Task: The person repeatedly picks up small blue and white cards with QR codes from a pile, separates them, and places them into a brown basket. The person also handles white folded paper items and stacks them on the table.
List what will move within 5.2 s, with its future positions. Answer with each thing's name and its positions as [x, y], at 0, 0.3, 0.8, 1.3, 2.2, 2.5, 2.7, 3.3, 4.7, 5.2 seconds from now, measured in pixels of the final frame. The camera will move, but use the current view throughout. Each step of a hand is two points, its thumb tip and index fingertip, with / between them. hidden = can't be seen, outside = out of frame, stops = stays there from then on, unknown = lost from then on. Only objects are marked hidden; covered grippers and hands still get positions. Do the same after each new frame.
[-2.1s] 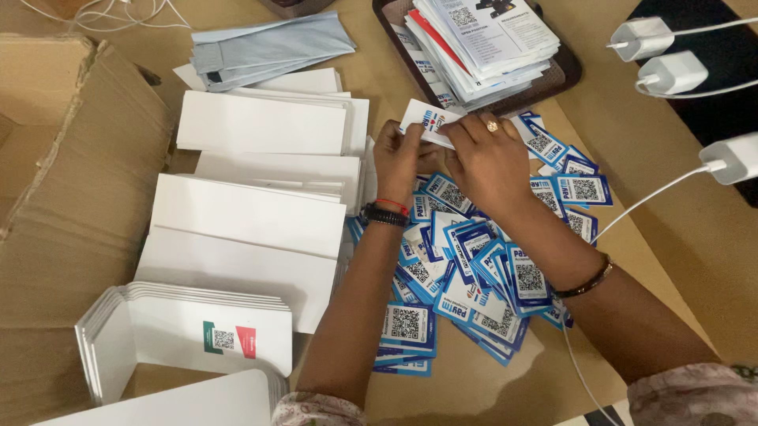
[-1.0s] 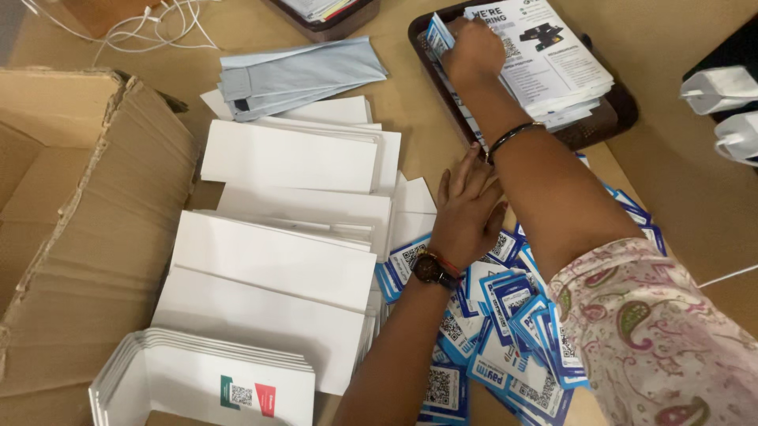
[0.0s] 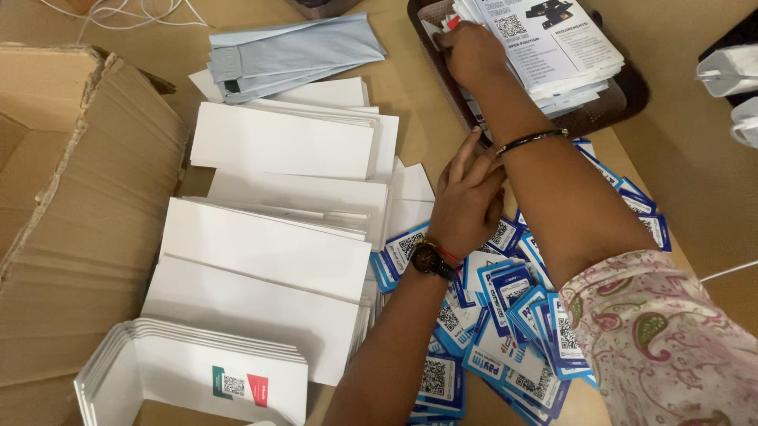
small stack of Paytm QR cards: [434, 31] [433, 32] [446, 45] [446, 45] hidden hidden hidden hidden hidden hidden
small stack of Paytm QR cards: [435, 379] [435, 379] [435, 379] [435, 379] [438, 388] [423, 413] outside [432, 402] [542, 380] [542, 380]
loose pile of blue and white QR cards: [507, 296] [507, 296] [507, 296] [507, 296] [507, 296] [507, 296] [507, 296] [507, 296] [529, 306] [517, 300]
left hand: [495, 194]/[511, 169] [497, 192]/[508, 175] [493, 191]/[515, 173] [487, 162]/[507, 146] [527, 302]/[543, 277] [537, 304]/[552, 281] [534, 302]/[547, 281] [510, 306]/[528, 283] [464, 352]/[414, 299] [428, 320]/[397, 294]
right hand: [449, 46]/[433, 37] [449, 54]/[437, 41] outside [468, 388]/[467, 302] outside/[430, 362] [442, 424]/[417, 373] [430, 419]/[416, 376] [438, 381]/[426, 341] [565, 266]/[611, 223] [544, 272]/[564, 237]

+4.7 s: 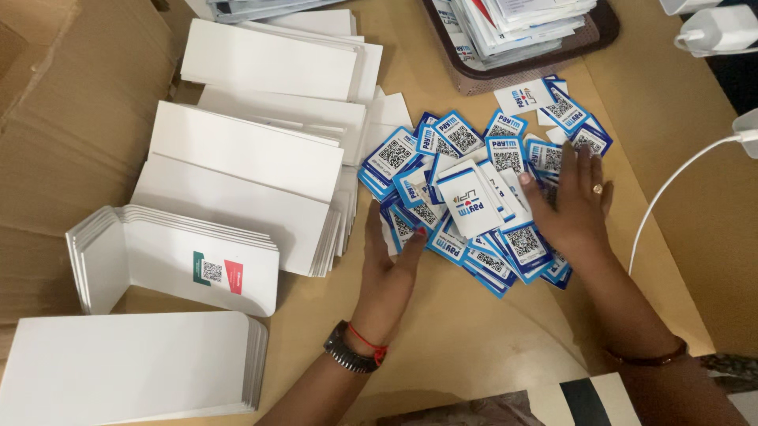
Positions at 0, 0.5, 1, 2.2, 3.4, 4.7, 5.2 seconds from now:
small stack of Paytm QR cards: [471, 199] [471, 199] [471, 199] [457, 172] [462, 135] [463, 145] [465, 126]
left hand: [422, 236]/[382, 199] [393, 212]/[370, 204] [409, 206]/[417, 185] [464, 213]/[431, 166] [446, 158]/[445, 146] [450, 158]/[446, 145] [461, 149]/[448, 145]
right hand: [524, 180]/[571, 146] [505, 185]/[528, 157] [512, 183]/[521, 155] [468, 189]/[474, 183] [489, 155]/[496, 144] [475, 167]/[476, 129] [458, 175]/[479, 122]

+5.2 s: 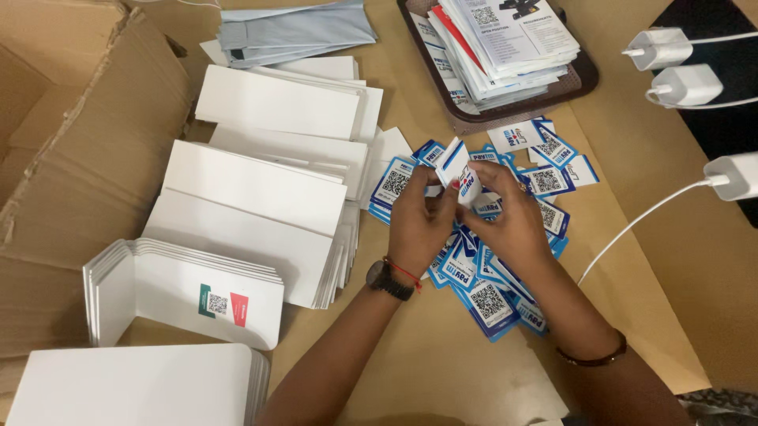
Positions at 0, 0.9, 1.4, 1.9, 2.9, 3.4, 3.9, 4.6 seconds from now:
small stack of Paytm QR cards: [458, 172] [448, 67] [453, 82] [458, 95] [446, 64] stops
left hand: [455, 187]/[444, 182] [466, 148]/[470, 101] [463, 152]/[471, 103] [464, 154]/[471, 104] [461, 155]/[468, 106] [461, 154]/[470, 106] [431, 140]/[430, 110] [432, 179]/[425, 143]
right hand: [454, 210]/[473, 162] [433, 55]/[448, 57] [441, 68]/[459, 72] [439, 58]/[449, 68] [459, 80]/[453, 69] [484, 30]/[475, 12] [489, 161]/[504, 141] [456, 189]/[462, 165]

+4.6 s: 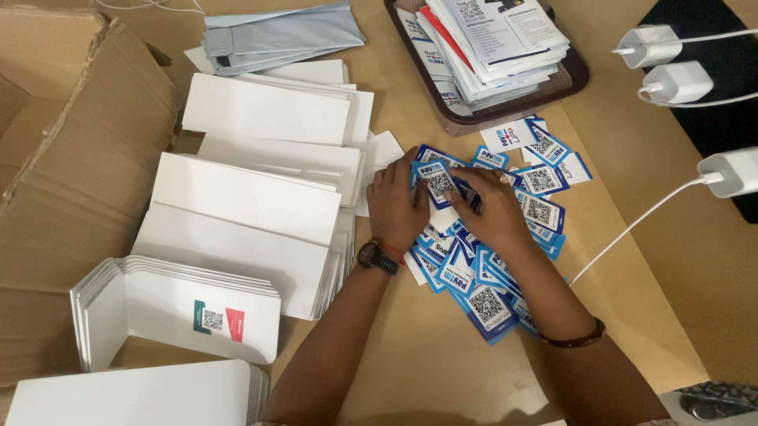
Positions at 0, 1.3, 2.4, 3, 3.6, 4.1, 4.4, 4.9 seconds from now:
small stack of Paytm QR cards: [438, 185] [467, 168] [480, 161] [453, 181] [451, 178] [458, 186] [460, 181] [454, 175]
single white-backed Paytm card: hidden hidden [423, 166] [403, 161] [389, 176] [377, 187] stops
left hand: [422, 185]/[414, 150] [438, 181]/[448, 159] [405, 162]/[409, 148] [384, 157]/[384, 149] [392, 151]/[436, 166] [438, 192]/[438, 167] [443, 192]/[437, 167] [435, 187]/[432, 168]
right hand: [447, 195]/[452, 170] [460, 187]/[464, 172] [472, 174]/[479, 153] [456, 191]/[458, 174] [451, 194]/[456, 170] [450, 191]/[456, 169] [451, 193]/[463, 173] [452, 189]/[460, 174]

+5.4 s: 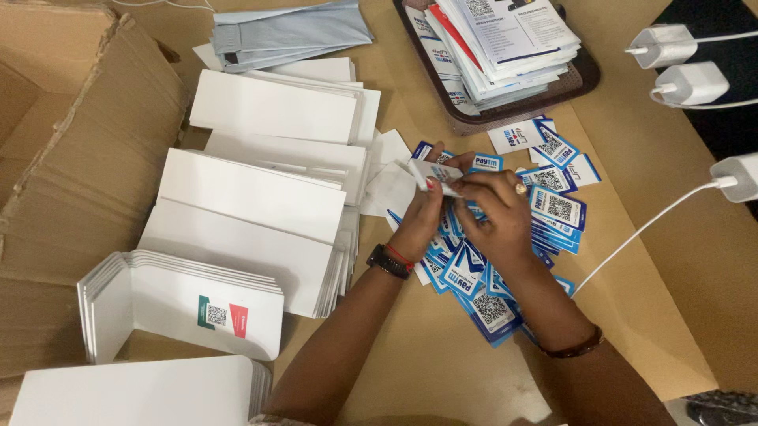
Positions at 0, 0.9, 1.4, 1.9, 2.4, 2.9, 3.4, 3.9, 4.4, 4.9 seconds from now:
small stack of Paytm QR cards: [436, 178] [466, 72] [452, 84] [454, 88] [461, 92] stops
small stack of Paytm QR cards: hidden hidden hidden hidden [531, 278] [505, 254] [482, 193] [491, 164] [493, 164] [486, 170]
left hand: [427, 175]/[443, 144] [471, 172]/[463, 127] [468, 176]/[456, 134] [465, 179]/[459, 144] [451, 169]/[455, 145] [454, 172]/[457, 155] [451, 175]/[459, 161] [470, 179]/[462, 169] [470, 173]/[473, 151] [462, 183]/[466, 167]
right hand: [456, 198]/[456, 187] [475, 85]/[482, 76] [466, 102]/[467, 92] [464, 89]/[464, 85] [501, 240]/[510, 212] [499, 285]/[515, 233] [485, 223]/[492, 184] [493, 178]/[491, 160] [484, 176]/[490, 154] [474, 185]/[483, 147]

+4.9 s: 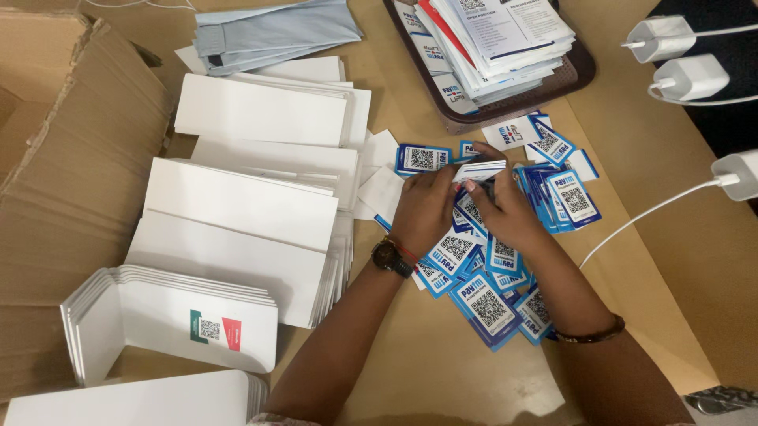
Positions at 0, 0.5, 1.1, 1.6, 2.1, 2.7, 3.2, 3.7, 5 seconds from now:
small stack of Paytm QR cards: [480, 172] [468, 161] [454, 169] [457, 167] [456, 165] [436, 5] outside [403, 10] hidden
left hand: [456, 185]/[459, 168] [457, 178]/[457, 165] [436, 161]/[434, 159] [439, 161]/[438, 160] [437, 151]/[436, 157] [467, 131]/[464, 91] [467, 140]/[455, 98] [475, 147]/[457, 104] [462, 146]/[459, 108]
right hand: [468, 187]/[476, 147] [480, 174]/[481, 153] [451, 201]/[469, 150] [453, 197]/[469, 149] [455, 188]/[459, 168] [449, 8]/outside [412, 5]/outside [413, 22]/[419, 17] [446, 0]/[450, 4]

